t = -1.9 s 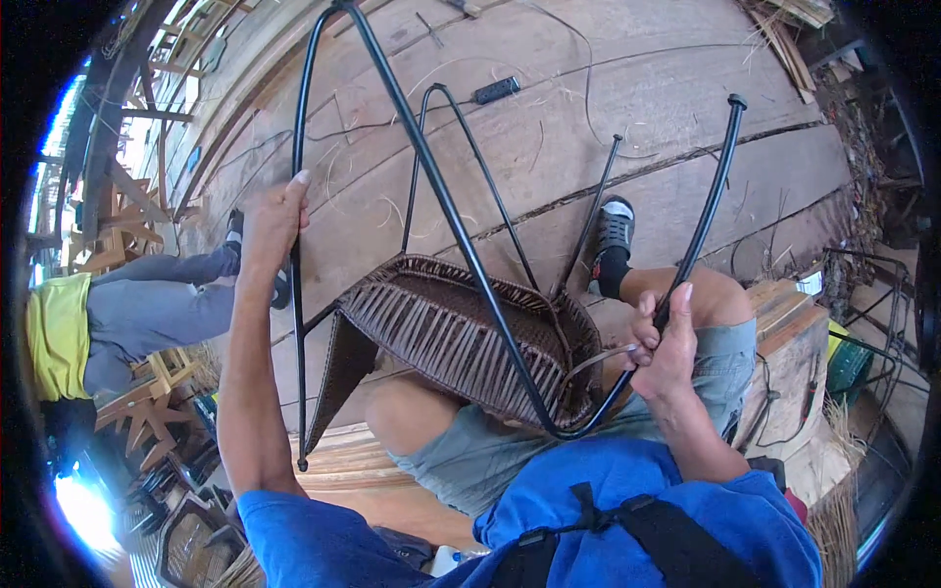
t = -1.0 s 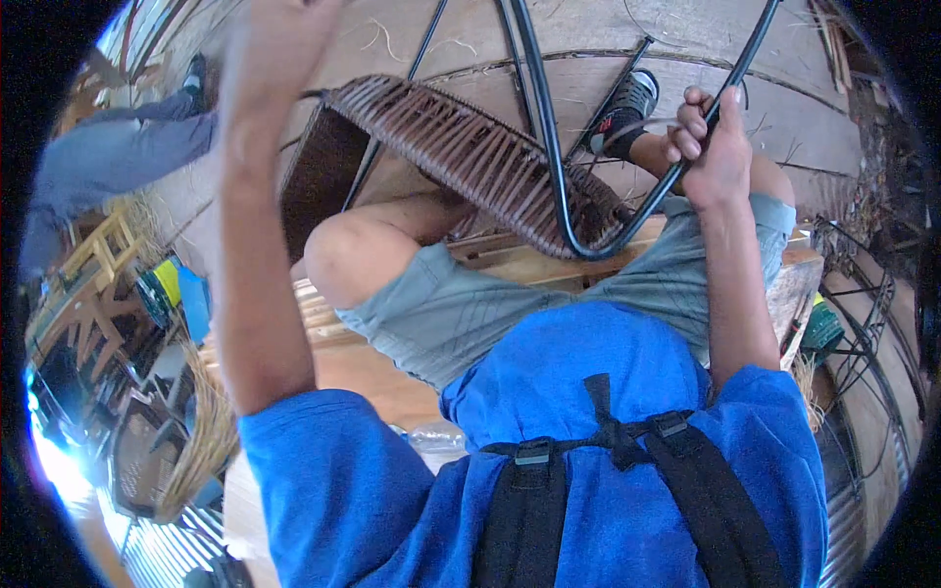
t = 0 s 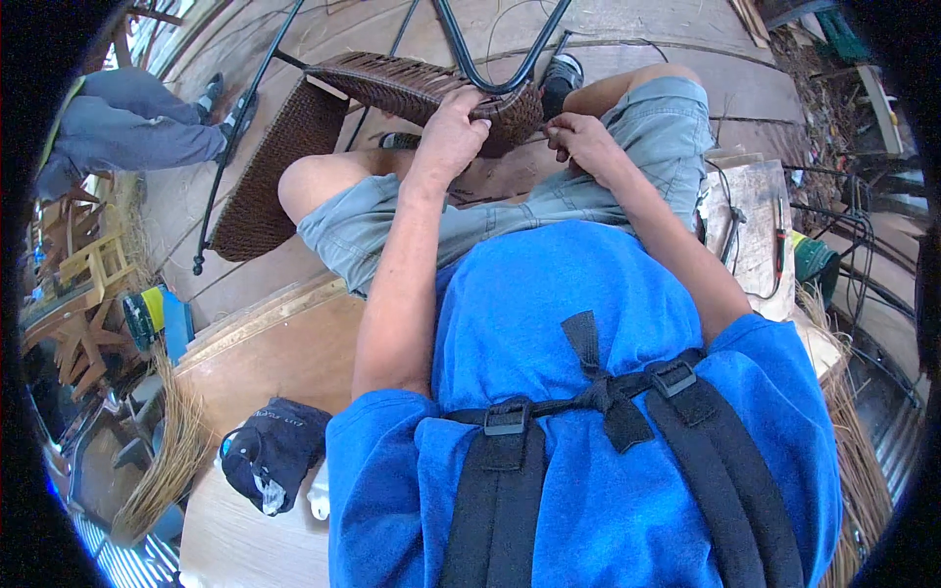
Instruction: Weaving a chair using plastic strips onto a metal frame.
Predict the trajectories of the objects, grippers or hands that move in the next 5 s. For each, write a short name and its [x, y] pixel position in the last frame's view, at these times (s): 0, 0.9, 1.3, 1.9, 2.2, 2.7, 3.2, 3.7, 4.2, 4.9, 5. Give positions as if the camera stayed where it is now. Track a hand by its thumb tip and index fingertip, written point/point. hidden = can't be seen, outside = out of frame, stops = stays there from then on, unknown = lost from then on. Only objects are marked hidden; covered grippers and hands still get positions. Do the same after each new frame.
woven chair with black metal frame: [412, 88] [414, 82] [422, 86] [411, 72] [410, 63] [417, 76] [413, 85] [423, 71] [393, 74] [389, 78] [386, 78]
brown plastic strip: [538, 137] [534, 139] [543, 124] [507, 83] [538, 56] [562, 73] [563, 82] [550, 53] hidden hidden hidden
metal weaving tool with gray handle: hidden [440, 181] [440, 216] [435, 263] [385, 176] [374, 164] [380, 164] [421, 190] [447, 148] [473, 124] [476, 124]
left hand: [485, 123]/[488, 98] [481, 101]/[483, 101] [410, 131]/[418, 126] [426, 264]/[408, 251] [372, 164]/[390, 200] [365, 143]/[384, 189] [378, 144]/[387, 190] [448, 189]/[438, 203] [473, 143]/[479, 145] [492, 127]/[486, 140] [494, 127]/[490, 142]
right hand: [548, 132]/[545, 133] [542, 131]/[540, 131] [552, 115]/[544, 117] [513, 92]/[502, 95] [504, 113]/[499, 123] [518, 107]/[523, 120] [513, 114]/[521, 124] [507, 120]/[507, 126] [501, 114]/[502, 113] [497, 104]/[493, 103] [493, 108]/[490, 112]

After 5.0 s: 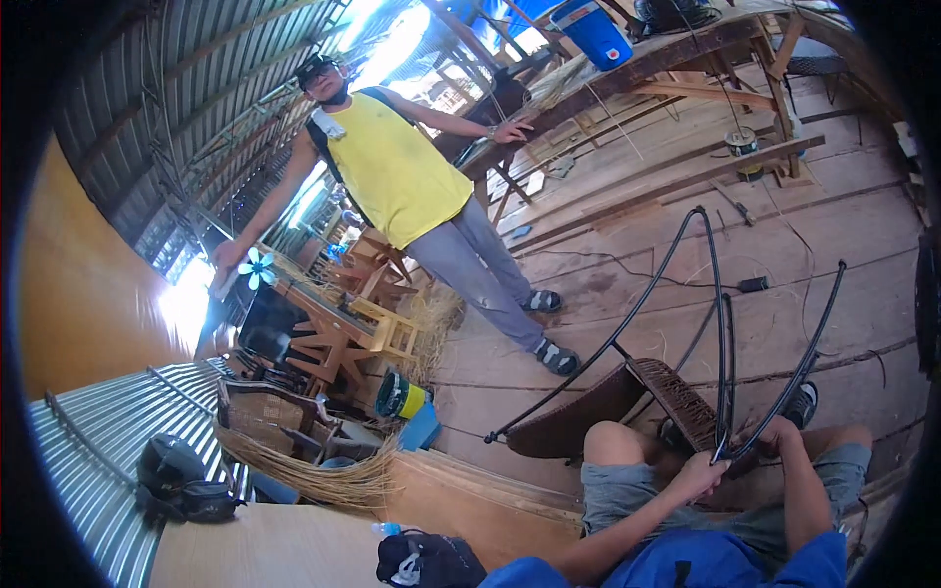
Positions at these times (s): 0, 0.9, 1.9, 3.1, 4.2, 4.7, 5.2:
woven chair with black metal frame: [676, 403] [691, 410] [686, 421] [683, 418] stops
metal weaving tool with gray handle: [716, 456] [696, 462] [709, 431] [717, 418] stops
left hand: [726, 462]/[718, 471] [713, 465]/[712, 467] [724, 440]/[720, 435] [728, 428]/[723, 432] stops
right hand: [735, 439]/[734, 440] [755, 464]/[761, 443] [734, 458]/[765, 421] [802, 431]/[802, 425] [724, 453]/[759, 405] [724, 452]/[757, 412] [732, 459]/[761, 410]

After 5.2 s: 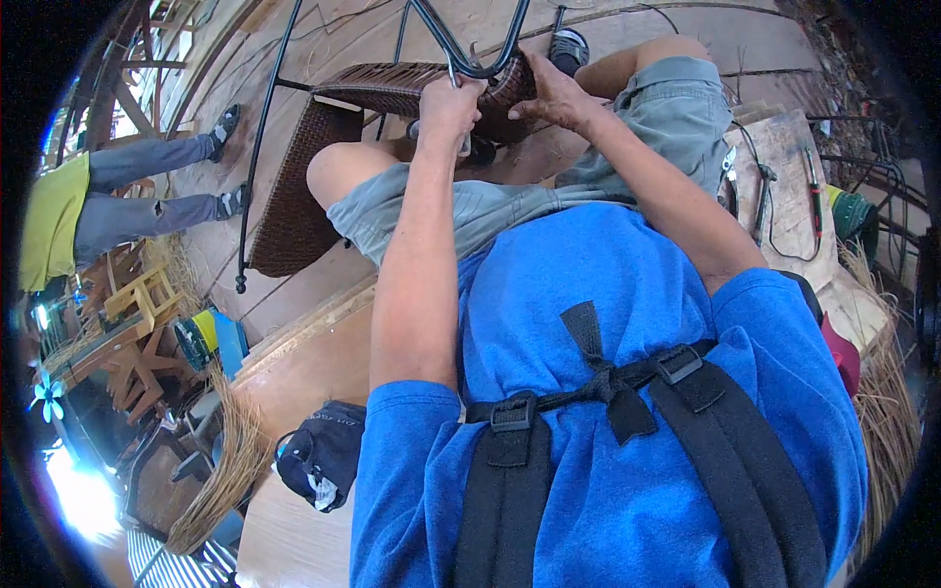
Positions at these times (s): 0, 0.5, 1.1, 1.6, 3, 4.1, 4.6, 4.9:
woven chair with black metal frame: [397, 87] [401, 88] [402, 85] [410, 85] [416, 97] [415, 79] [419, 89] [417, 95]
brown plastic strip: hidden hidden hidden hidden hidden [488, 73] [502, 101] [499, 102]
metal weaving tool with gray handle: [454, 82] [456, 76] [453, 86] [453, 106] [467, 134] [481, 148] hidden hidden
left hand: [482, 80]/[481, 94] [484, 80]/[480, 91] [482, 87]/[479, 97] [480, 99]/[479, 99] [491, 125]/[472, 110] [530, 152]/[486, 121] [530, 164]/[490, 146] [531, 160]/[491, 144]
right hand: [513, 112]/[517, 48] [514, 105]/[518, 49] [509, 105]/[517, 52] [517, 110]/[519, 57] [519, 132]/[516, 79] [489, 73]/[501, 92] [515, 105]/[509, 114] [504, 96]/[504, 95]

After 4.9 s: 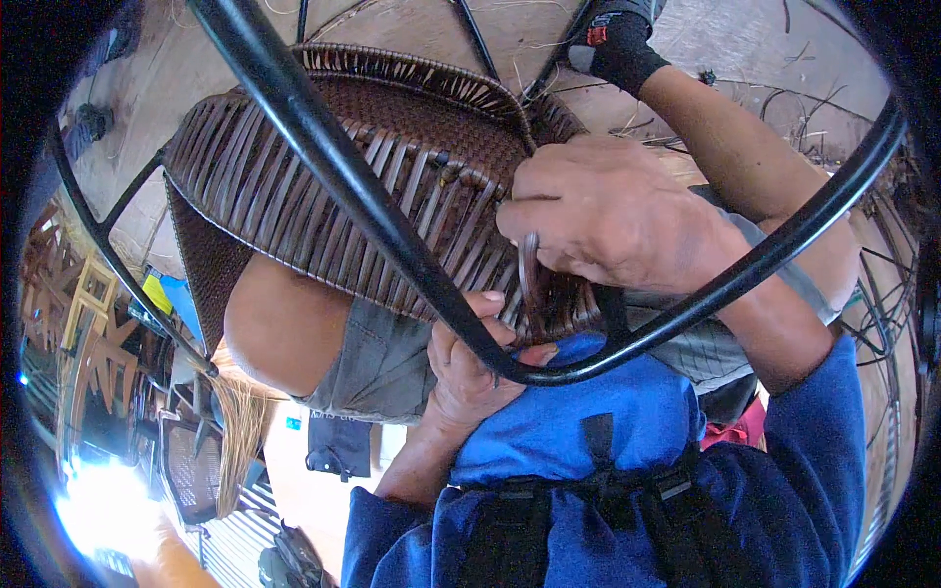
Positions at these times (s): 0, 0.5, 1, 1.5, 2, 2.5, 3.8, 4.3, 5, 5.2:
woven chair with black metal frame: [360, 209] [353, 207] [360, 207] [359, 209] [354, 206] [350, 213] [345, 242] [352, 245] [343, 219] [339, 227]
brown plastic strip: [529, 272] [533, 245] [531, 189] [519, 207] [557, 179] [612, 267] [520, 169] [519, 352] [523, 416] [521, 420]
metal weaving tool with gray handle: hidden hidden hidden hidden [494, 348] [415, 401] [438, 271] [397, 370] [454, 387] [459, 405]
left hand: [551, 344]/[504, 336] [553, 346]/[505, 336] [550, 343]/[504, 333] [548, 340]/[502, 319] [546, 330]/[505, 301] [456, 369]/[458, 351] [442, 217]/[454, 223] [436, 351]/[443, 317] [470, 342]/[456, 335] [468, 354]/[455, 348]
right hand: [540, 255]/[538, 232] [537, 210]/[545, 176] [545, 104]/[541, 85] [581, 147]/[559, 135] [596, 65]/[577, 52] [567, 179]/[532, 171] [511, 108]/[506, 101] [513, 260]/[505, 258] [514, 290]/[484, 293] [529, 277]/[496, 285]

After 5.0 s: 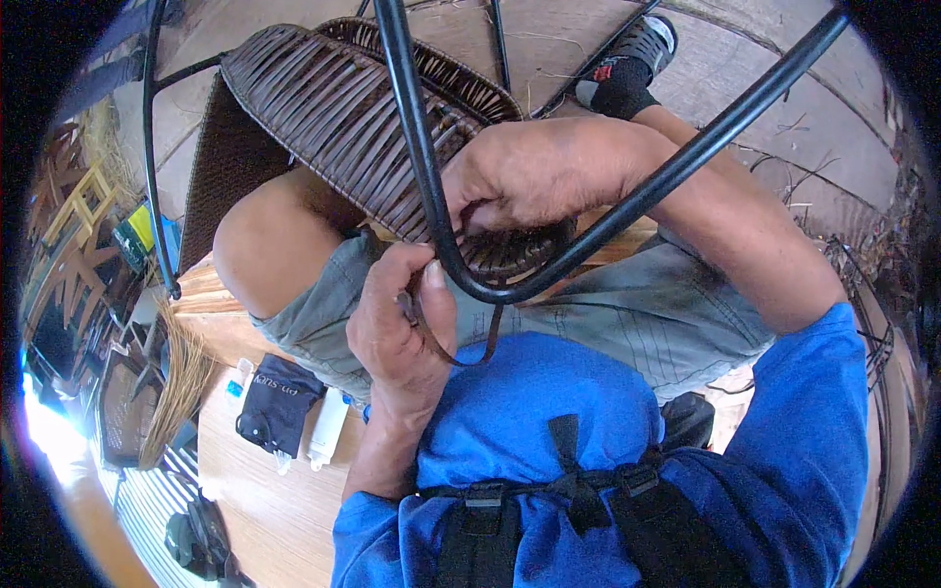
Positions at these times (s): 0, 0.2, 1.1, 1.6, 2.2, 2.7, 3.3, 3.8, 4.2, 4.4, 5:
woven chair with black metal frame: [360, 135] [357, 135] [367, 142] [366, 151] [371, 152] [367, 148] [363, 142] stops
brown plastic strip: [468, 362] [465, 364] [455, 343] [470, 355] [478, 368] [474, 364] [472, 373] [482, 380] [478, 354] [477, 326] [523, 350]
metal weaving tool with gray handle: [407, 309] [407, 329] [390, 318] [420, 319] [439, 318] [442, 301] [441, 287] [450, 292] [359, 354] [468, 453] [476, 388]
left hand: [433, 269]/[423, 255] [429, 280]/[419, 266] [415, 257]/[401, 248] [441, 272]/[428, 261] [452, 292]/[440, 284] [455, 286]/[441, 279] [456, 276]/[450, 268] [464, 282]/[452, 273] [401, 324]/[393, 315] [471, 408]/[477, 395] [489, 399]/[493, 374]
right hand: [484, 234]/[457, 236] [500, 225]/[468, 228] [502, 222]/[481, 208] [516, 229]/[502, 218] [518, 227]/[500, 213] [516, 221]/[503, 211] [520, 232]/[505, 214] [650, 176]/[649, 166] [598, 406]/[597, 390] [482, 392]/[485, 386] [522, 418]/[532, 403]

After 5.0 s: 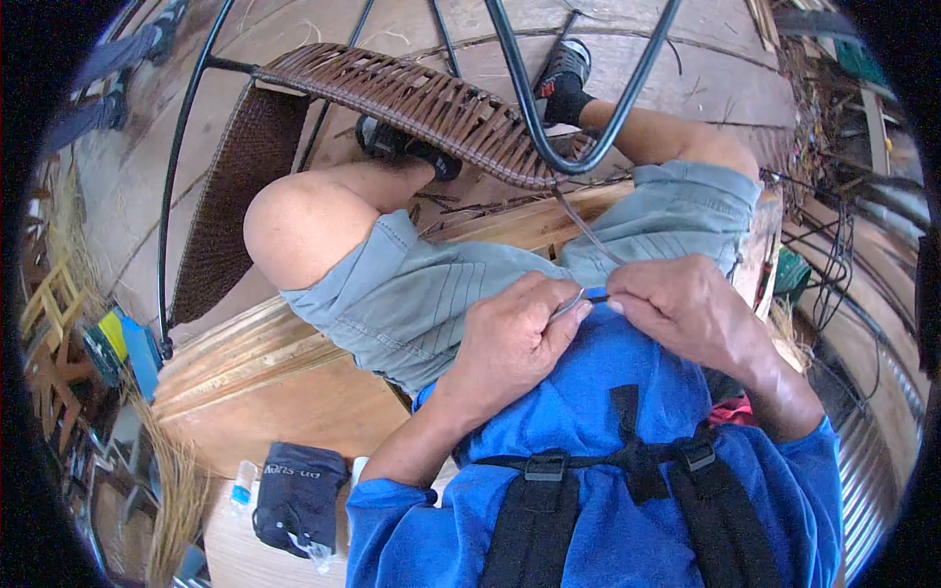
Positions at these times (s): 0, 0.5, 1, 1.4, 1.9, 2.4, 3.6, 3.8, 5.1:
woven chair with black metal frame: [426, 107] [426, 107] [426, 107] [426, 107] [459, 135] [451, 142] [461, 155] [462, 154] [477, 124]
brown plastic strip: [595, 243] [572, 281] [599, 231] [580, 224] [590, 221] [570, 206] [555, 215] [555, 217] [526, 193]
metal weaving tool with gray handle: [565, 307] [499, 297] [508, 226] [515, 247] [503, 99] [569, 158] [557, 171] [556, 172] [540, 121]
left hand: [582, 310]/[575, 285] [510, 295]/[521, 279] [526, 226]/[527, 212] [530, 228]/[537, 214] [481, 90]/[465, 82] [549, 176]/[537, 169] [531, 188]/[519, 192] [528, 186]/[515, 187] [531, 114]/[528, 113]
right hand: [619, 310]/[620, 297] [598, 294]/[603, 275] [626, 258]/[636, 242] [607, 207]/[617, 204] [609, 225]/[612, 211] [595, 258]/[609, 238] [593, 247]/[606, 237] [585, 237]/[602, 235] [587, 242]/[607, 206]

